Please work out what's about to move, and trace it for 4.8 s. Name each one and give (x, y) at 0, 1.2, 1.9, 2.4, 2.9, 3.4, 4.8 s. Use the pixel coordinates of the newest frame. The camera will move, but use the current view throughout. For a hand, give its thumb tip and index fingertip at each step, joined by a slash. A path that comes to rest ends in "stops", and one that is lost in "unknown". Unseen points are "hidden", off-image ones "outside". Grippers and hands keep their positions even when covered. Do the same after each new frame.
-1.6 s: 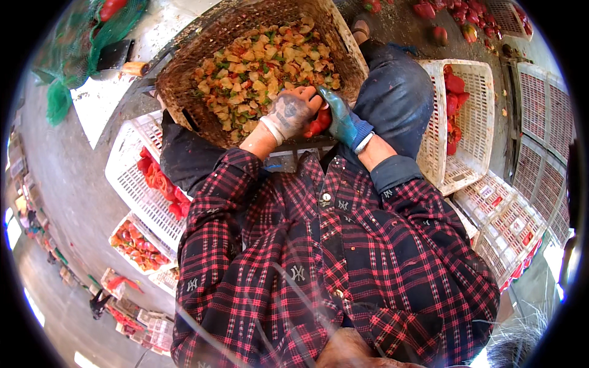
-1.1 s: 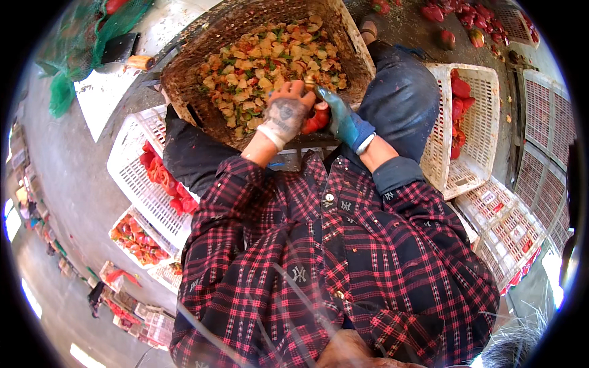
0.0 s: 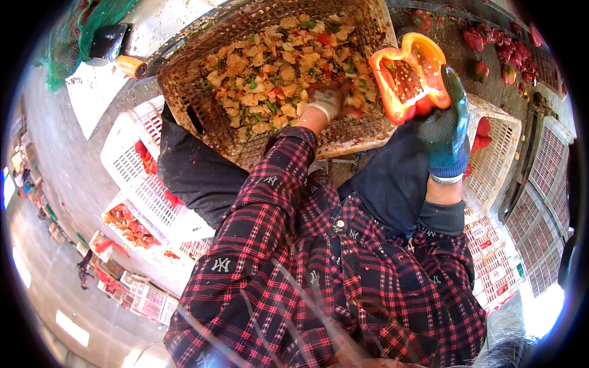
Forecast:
red-orange bell pepper half: (410, 79) (420, 70) (409, 68) (393, 58) (507, 156) hidden hidden
left hand: (351, 105)/(342, 83) (314, 47)/(293, 32) (274, 88)/(272, 62) (296, 115)/(293, 98) (316, 107)/(310, 80) outside (328, 39)/(313, 13)
right hand: (426, 102)/(442, 68) (397, 93)/(453, 64) (421, 96)/(431, 56) (431, 58)/(409, 36) (514, 164)/(518, 155) (439, 49)/(435, 26) (334, 11)/(328, 2)

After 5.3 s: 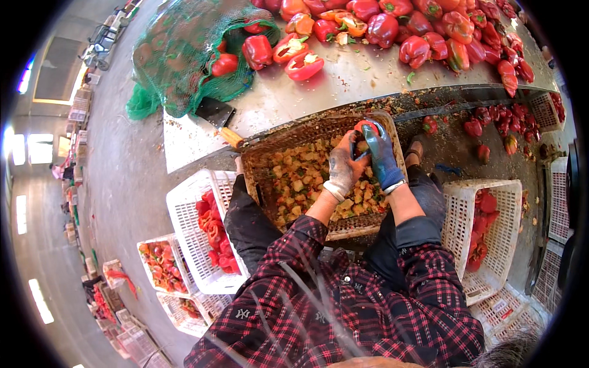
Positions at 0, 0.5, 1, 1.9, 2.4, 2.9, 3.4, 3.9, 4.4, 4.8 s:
lobed red bell pepper half: (366, 129) (366, 167) (366, 167) (368, 173) (379, 188) (485, 199) hidden hidden hidden hidden
red bell pepper half: (305, 66) (305, 66) (305, 66) (305, 66) (305, 66) (314, 66) (385, 178) (380, 188) (380, 196) (370, 204)
red bell pepper half with green stem: (290, 48) (290, 48) (290, 48) (290, 48) (290, 48) (293, 50) (390, 150) (384, 156) (383, 158) (377, 163)
left hand: (372, 152)/(364, 134) (361, 166)/(364, 155) (339, 167)/(330, 147) (333, 152)/(331, 146) (370, 171)/(371, 164) (311, 80)/(303, 64) (359, 191)/(368, 173) (379, 181)/(374, 170) (376, 188)/(375, 179) (359, 200)/(362, 184)
right hand: (365, 128)/(363, 125) (364, 151)/(359, 140) (372, 158)/(368, 146) (378, 158)/(364, 148) (388, 170)/(376, 164) (500, 192)/(504, 179) (395, 159)/(371, 158) (384, 165)/(371, 165) (378, 173)/(367, 170) (368, 181)/(361, 174)

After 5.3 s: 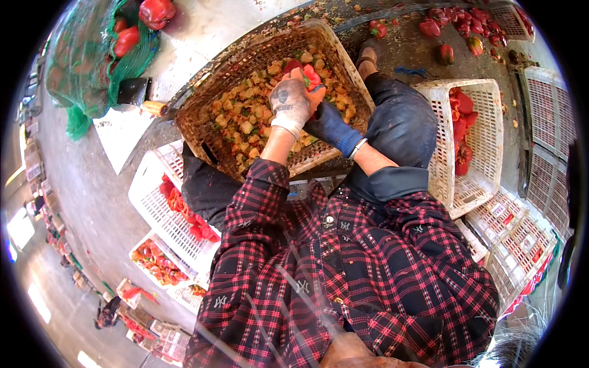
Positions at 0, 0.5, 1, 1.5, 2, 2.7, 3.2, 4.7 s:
red bell pepper half: (314, 109) (378, 116) (380, 123) (341, 137) (328, 131) (385, 111) hidden hidden
red bell pepper half with green stem: (308, 77) (260, 123) (266, 101) (258, 122) (258, 122) (258, 122) (260, 116) (320, 126)
left hand: (319, 91)/(297, 72) (262, 119)/(262, 113) (277, 111)/(265, 101) (333, 136)/(337, 120) (310, 126)/(321, 126) (335, 147)/(343, 117) (251, 127)/(252, 111) (283, 115)/(280, 105)
right hand: (297, 120)/(300, 105) (407, 94)/(378, 89) (403, 99)/(375, 90) (344, 108)/(329, 113) (351, 106)/(328, 104) (411, 112)/(404, 93) (465, 115)/(466, 98) (331, 107)/(318, 102)

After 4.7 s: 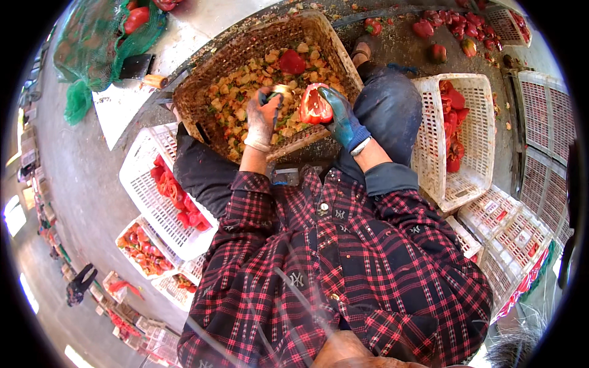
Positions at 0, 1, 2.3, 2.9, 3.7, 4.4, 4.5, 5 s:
red bell pepper: (167, 3) hidden outside (274, 15) outside stops
dirty brown plastic crate of pepper scraps: (267, 92) (267, 92) (267, 92) (267, 92) (264, 93) (282, 95) (274, 96) (269, 94)
left hand: (279, 93)/(277, 85) (317, 108)/(318, 103) outside (268, 33)/(237, 8) (210, 119)/(186, 122) (212, 109)/(192, 109) (211, 112)/(192, 111) (306, 179)/(305, 169)
right hand: (326, 89)/(314, 85) (323, 99)/(315, 96) (382, 31)/(378, 19) (281, 19)/(290, 2) (319, 19)/(330, 11) (357, 62)/(368, 56) (345, 53)/(357, 45) (327, 36)/(330, 33)

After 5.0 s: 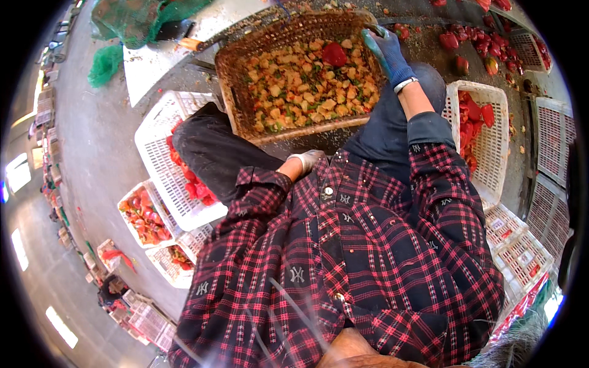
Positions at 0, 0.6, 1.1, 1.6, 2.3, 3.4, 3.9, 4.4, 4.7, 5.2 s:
cleaver with wooden handle: (175, 30) (175, 30) (175, 30) (175, 30) (185, 35) outside outside (161, 16) (170, 9) outside
left hand: (325, 165)/(325, 156) (317, 175)/(317, 171) (310, 160)/(310, 155) (217, 46)/(204, 44) (195, 56)/(188, 51) outside (210, 19)/(187, 9) (179, 38)/(164, 34) (190, 37)/(170, 28) (217, 34)/(204, 11)
right hand: (365, 30)/(367, 28) (328, 27)/(322, 27) (333, 7)/(325, 6) outside outside outside outside outside outside outside

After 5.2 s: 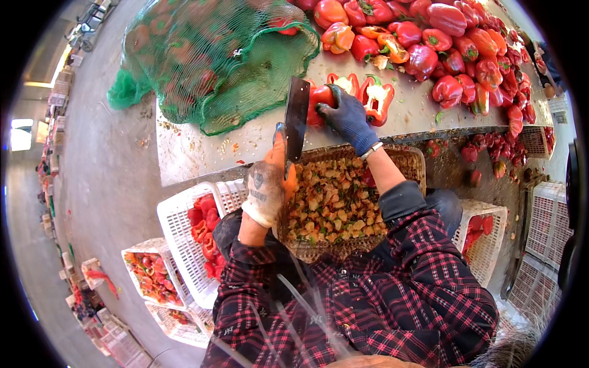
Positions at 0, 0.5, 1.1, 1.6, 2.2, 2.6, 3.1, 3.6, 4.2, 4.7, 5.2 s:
cleaver with wooden handle: (296, 118) (316, 86) (285, 87) (381, 125) (409, 100) (411, 86) (402, 87) (443, 99) (433, 100) (430, 94) (429, 92)
bright red bell pepper: (318, 103) (305, 97) (316, 97) stops
dark red bell pepper: (421, 62) (421, 62) (420, 58) (408, 88) (407, 94) (405, 93) (409, 93) (405, 88) (405, 88) (405, 88) hidden
red bell pepper: (447, 91) (447, 91) (447, 91) (447, 91) (447, 91) (447, 91) (447, 91) (429, 93) (431, 95) (426, 93) (429, 100)
left hand: (285, 167)/(275, 133) (299, 128)/(302, 97) (288, 132)/(267, 105) (357, 163)/(355, 129) (384, 133)/(382, 99) (392, 110)/(392, 91) (379, 110)/(381, 86) (420, 127)/(418, 95) (410, 116)/(413, 87) (407, 116)/(409, 85) (407, 118)/(407, 86)
right hand: (317, 107)/(328, 91) (316, 106)/(324, 94) (412, 60)/(428, 48) (410, 81)/(421, 69) (407, 86)/(415, 79) (405, 84)/(410, 81) (408, 86)/(413, 80) (439, 90)/(446, 82) (447, 93)/(446, 87) (440, 94)/(442, 93) (438, 112)/(441, 92)

